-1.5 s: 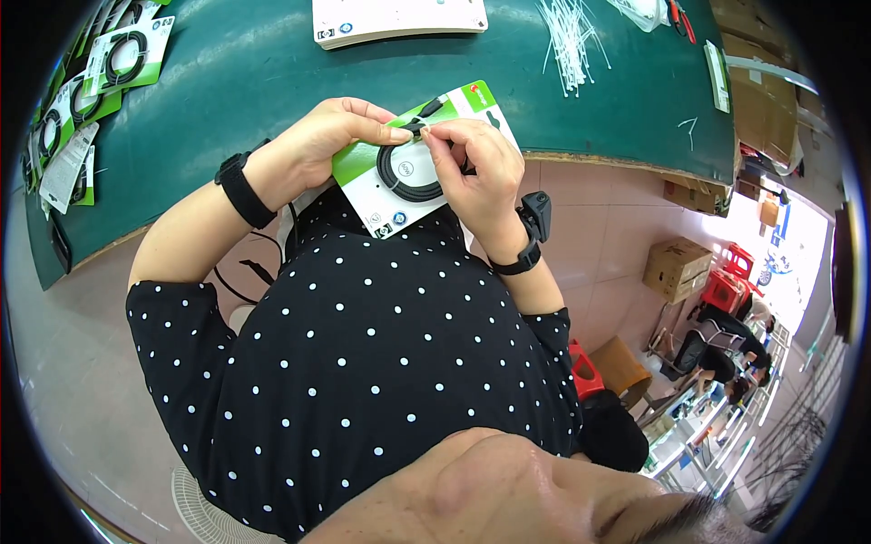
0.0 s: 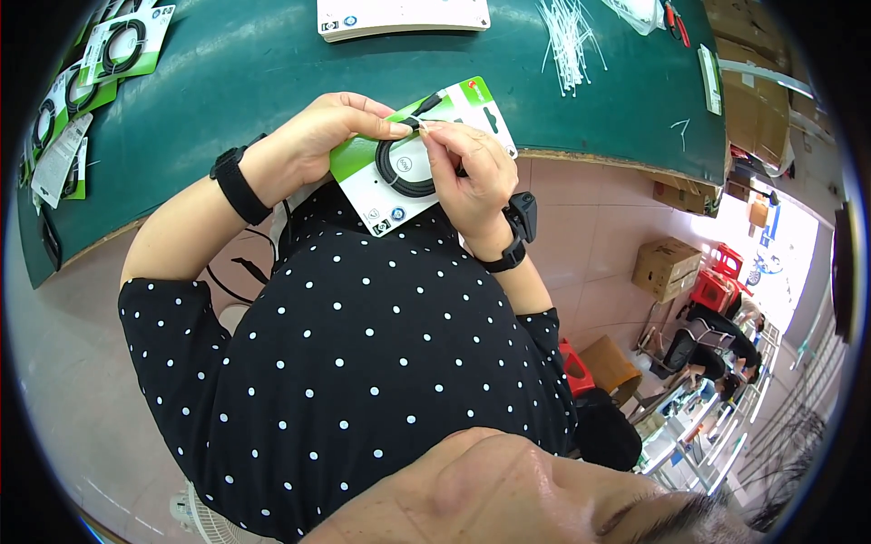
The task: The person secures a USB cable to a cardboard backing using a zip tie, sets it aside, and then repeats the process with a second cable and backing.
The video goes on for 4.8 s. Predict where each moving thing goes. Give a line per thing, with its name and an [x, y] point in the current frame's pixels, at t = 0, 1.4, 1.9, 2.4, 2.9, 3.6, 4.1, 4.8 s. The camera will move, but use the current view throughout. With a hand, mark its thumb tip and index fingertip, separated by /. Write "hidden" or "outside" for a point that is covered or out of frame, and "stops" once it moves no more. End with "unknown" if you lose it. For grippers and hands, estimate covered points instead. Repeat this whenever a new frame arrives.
green and white backing card with coiled black USB cable: [415, 159] [416, 159] [418, 159] [440, 138] [446, 142] [443, 137] [447, 144] [423, 93]
white zip tie: [418, 125] [411, 126] [414, 126] [394, 111] [400, 110] [400, 113] [408, 118] [391, 85]
right hand: [426, 135]/[435, 131] [421, 139]/[426, 134] [423, 145]/[429, 136] [530, 130]/[539, 113] [433, 147]/[443, 109] [424, 149]/[431, 111] [427, 161]/[437, 114] [404, 142]/[410, 123]

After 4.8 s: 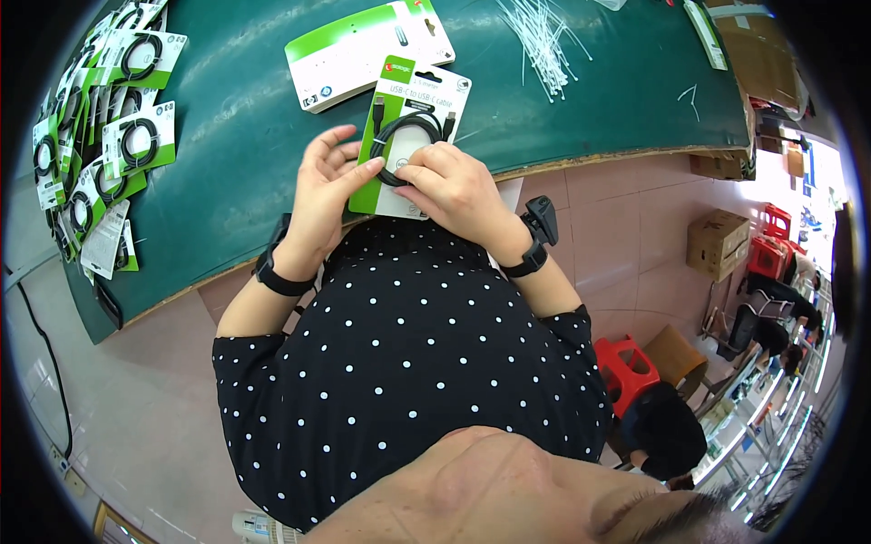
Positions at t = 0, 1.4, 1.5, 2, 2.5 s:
left hand: [370, 150]/[355, 126] [387, 146]/[389, 121] [385, 151]/[390, 126] [390, 183]/[390, 159] [386, 205]/[381, 178]
right hand: [404, 189]/[405, 173] [416, 141]/[412, 118] [418, 144]/[408, 123] [426, 174]/[419, 153] [430, 203]/[432, 185]

